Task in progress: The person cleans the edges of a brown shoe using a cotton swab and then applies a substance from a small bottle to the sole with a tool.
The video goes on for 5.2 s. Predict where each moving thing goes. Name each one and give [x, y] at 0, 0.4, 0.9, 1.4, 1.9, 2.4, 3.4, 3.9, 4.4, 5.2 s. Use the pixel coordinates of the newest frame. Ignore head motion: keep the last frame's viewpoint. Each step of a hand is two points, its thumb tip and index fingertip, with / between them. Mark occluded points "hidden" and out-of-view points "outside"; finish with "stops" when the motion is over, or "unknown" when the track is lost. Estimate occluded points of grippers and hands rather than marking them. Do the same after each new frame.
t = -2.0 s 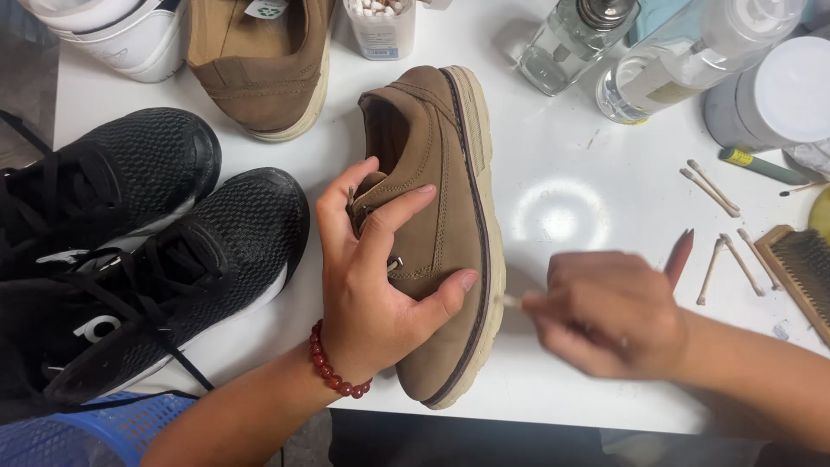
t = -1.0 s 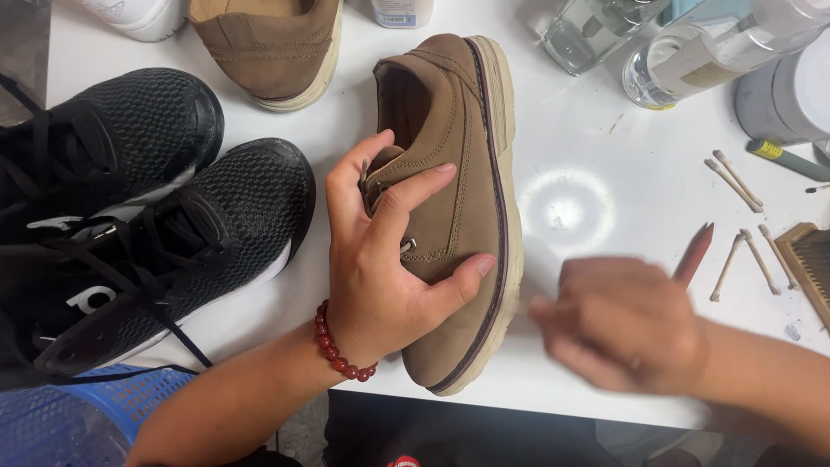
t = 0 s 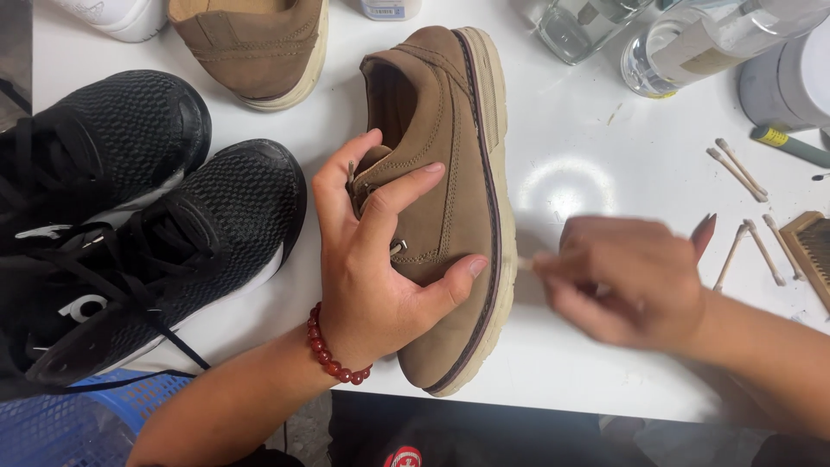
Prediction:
wooden cotton swab: [533, 265] [526, 284] [535, 257] [528, 262] [529, 297] [524, 315] [530, 296] [529, 294] [528, 302] [530, 292]
right hand: [542, 270]/[549, 269] [539, 287]/[546, 282] [551, 275]/[560, 268] [548, 274]/[542, 264] [541, 305]/[544, 300] [532, 321]/[543, 323] [539, 293]/[553, 298] [539, 295]/[554, 299] [536, 302]/[558, 308] [542, 292]/[559, 291]

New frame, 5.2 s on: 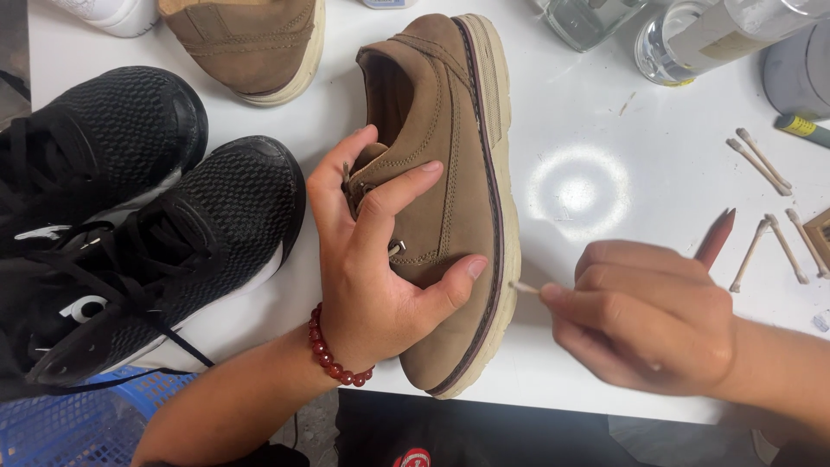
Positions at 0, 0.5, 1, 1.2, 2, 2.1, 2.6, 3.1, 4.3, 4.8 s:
wooden cotton swab: [537, 292] [537, 288] [540, 266] [541, 272] [541, 266] [532, 292] [534, 287] [535, 285] [524, 283] [518, 305]
left hand: [480, 255]/[428, 175] [482, 256]/[429, 176] [477, 256]/[428, 175] [474, 253]/[428, 174] [471, 253]/[428, 170] [471, 250]/[428, 170] [470, 249]/[428, 170] [461, 245]/[418, 173] [457, 241]/[417, 172] [455, 240]/[415, 172]
right hand: [550, 292]/[567, 293] [547, 286]/[563, 285] [547, 266]/[561, 265] [546, 270]/[559, 274] [548, 268]/[561, 268] [539, 292]/[550, 290] [545, 288]/[553, 286] [537, 284]/[554, 287] [524, 284]/[539, 286] [531, 306]/[531, 299]

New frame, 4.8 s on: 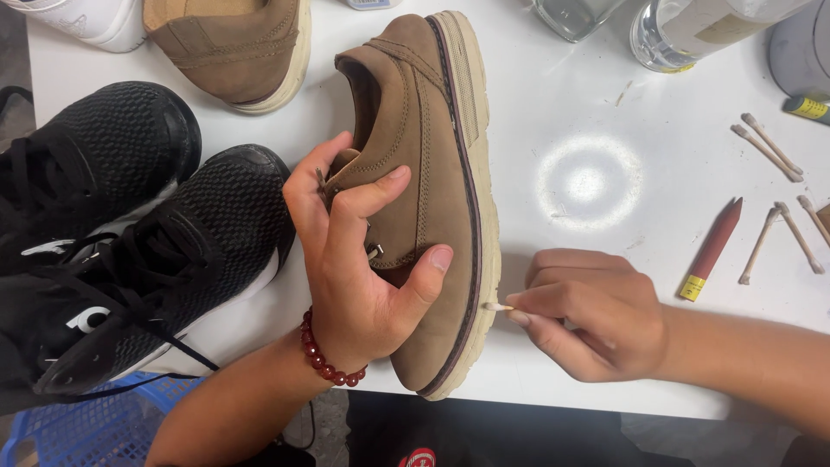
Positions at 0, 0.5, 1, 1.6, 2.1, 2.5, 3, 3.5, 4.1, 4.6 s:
brown lace-up shoe: [423, 204] [423, 207] [413, 240] [428, 229] [433, 205] [455, 177] [454, 170] [448, 180] [442, 168] [439, 171]
wooden cotton swab: [510, 309] [515, 319] [522, 262] [553, 241] [602, 293] [541, 318] [542, 318] [527, 319] [538, 297] [527, 323]
left hand: [442, 247]/[397, 181] [443, 249]/[399, 184] [428, 260]/[388, 188] [453, 356]/[457, 340] [455, 332]/[452, 329] [481, 328]/[484, 329] [479, 325]/[484, 329] [479, 327]/[481, 328] [482, 321]/[482, 324] [483, 316]/[483, 319]
right hand: [524, 310]/[522, 303] [524, 311]/[524, 313] [524, 268]/[526, 262] [559, 249]/[544, 248] [584, 288]/[596, 290] [557, 311]/[562, 306] [554, 305]/[571, 310] [549, 316]/[556, 312] [545, 319]/[546, 309] [533, 332]/[540, 327]

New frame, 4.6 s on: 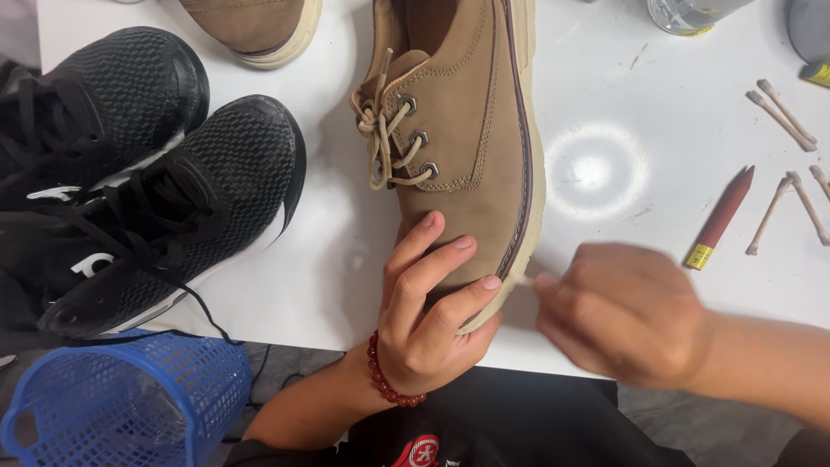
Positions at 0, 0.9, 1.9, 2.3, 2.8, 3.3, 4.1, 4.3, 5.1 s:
wooden cotton swab: [533, 284] [606, 266] [571, 289] [582, 248] [572, 263] [575, 267] [585, 272] [600, 261] [581, 267]
right hand: [537, 294]/[546, 287] [605, 282]/[588, 271] [550, 292]/[548, 278] [564, 262]/[565, 258] [546, 268]/[567, 266] [548, 267]/[570, 273] [558, 273]/[563, 260] [572, 274]/[561, 262] [535, 269]/[535, 253]

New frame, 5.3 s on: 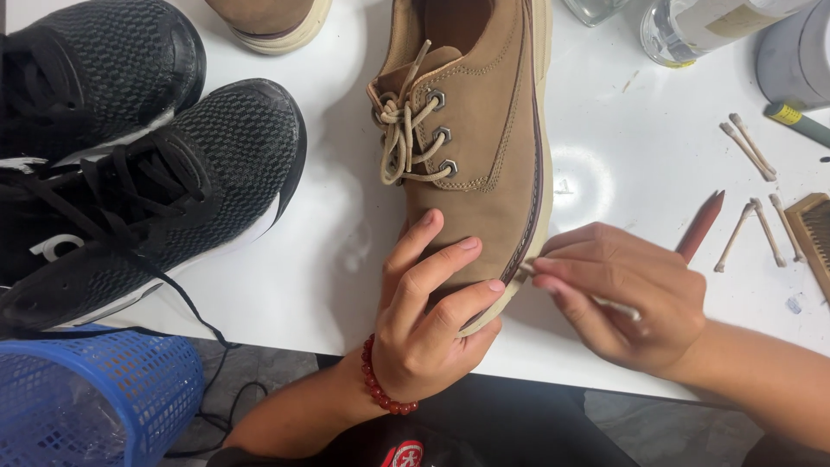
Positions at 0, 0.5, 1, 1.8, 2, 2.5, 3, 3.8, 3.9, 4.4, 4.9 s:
brown lace-up shoe: [468, 143] [466, 140] [471, 141] [473, 139] [472, 138] [472, 138] [476, 136] [482, 170] [487, 171] [485, 163] [477, 154]
wooden cotton swab: [581, 291] [574, 300] [574, 308] [577, 286] [585, 275] [579, 276] [585, 267] [626, 283] [617, 299] [616, 298] [573, 322]
left hand: [487, 287]/[494, 283] [485, 285]/[492, 279] [491, 295]/[491, 287] [493, 287]/[497, 285] [491, 286]/[496, 281] [494, 289]/[495, 283] [488, 288]/[495, 284] [481, 312]/[489, 299] [483, 313]/[495, 301] [484, 308]/[491, 297] [484, 289]/[490, 284]
right hand: [533, 279]/[540, 264] [527, 283]/[536, 267] [540, 282]/[548, 272] [538, 280]/[542, 286] [540, 276]/[544, 279] [536, 275]/[544, 285] [543, 269]/[547, 276] [592, 283]/[580, 269] [587, 295]/[574, 278] [583, 294]/[580, 276] [536, 298]/[539, 277]

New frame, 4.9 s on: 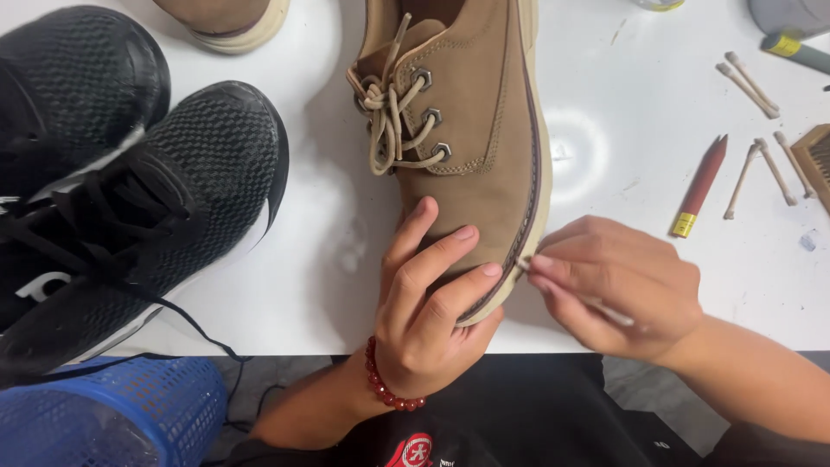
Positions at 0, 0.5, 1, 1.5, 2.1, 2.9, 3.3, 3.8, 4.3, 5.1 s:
brown lace-up shoe: [459, 127] [466, 135] [460, 136] [464, 137] [463, 144] [464, 143] [463, 133] [441, 132] [444, 135] [437, 135]
wooden cotton swab: [577, 293] [586, 288] [564, 269] [575, 268] [560, 279] [561, 288] [521, 293] [515, 278] [519, 285] [529, 254]
left hand: [485, 267]/[487, 264] [488, 276]/[494, 274] [491, 270]/[491, 267] [492, 273]/[495, 267] [494, 275]/[492, 271] [492, 273]/[492, 270] [497, 278]/[489, 269] [474, 276]/[472, 266] stops
right hand: [537, 271]/[538, 251] [538, 267]/[537, 253] [533, 257]/[542, 247] [546, 253]/[564, 251] [537, 273]/[549, 272] [529, 287]/[535, 269] [530, 287]/[539, 273] [525, 272]/[528, 258] [524, 273]/[530, 258] [524, 259]/[530, 250]

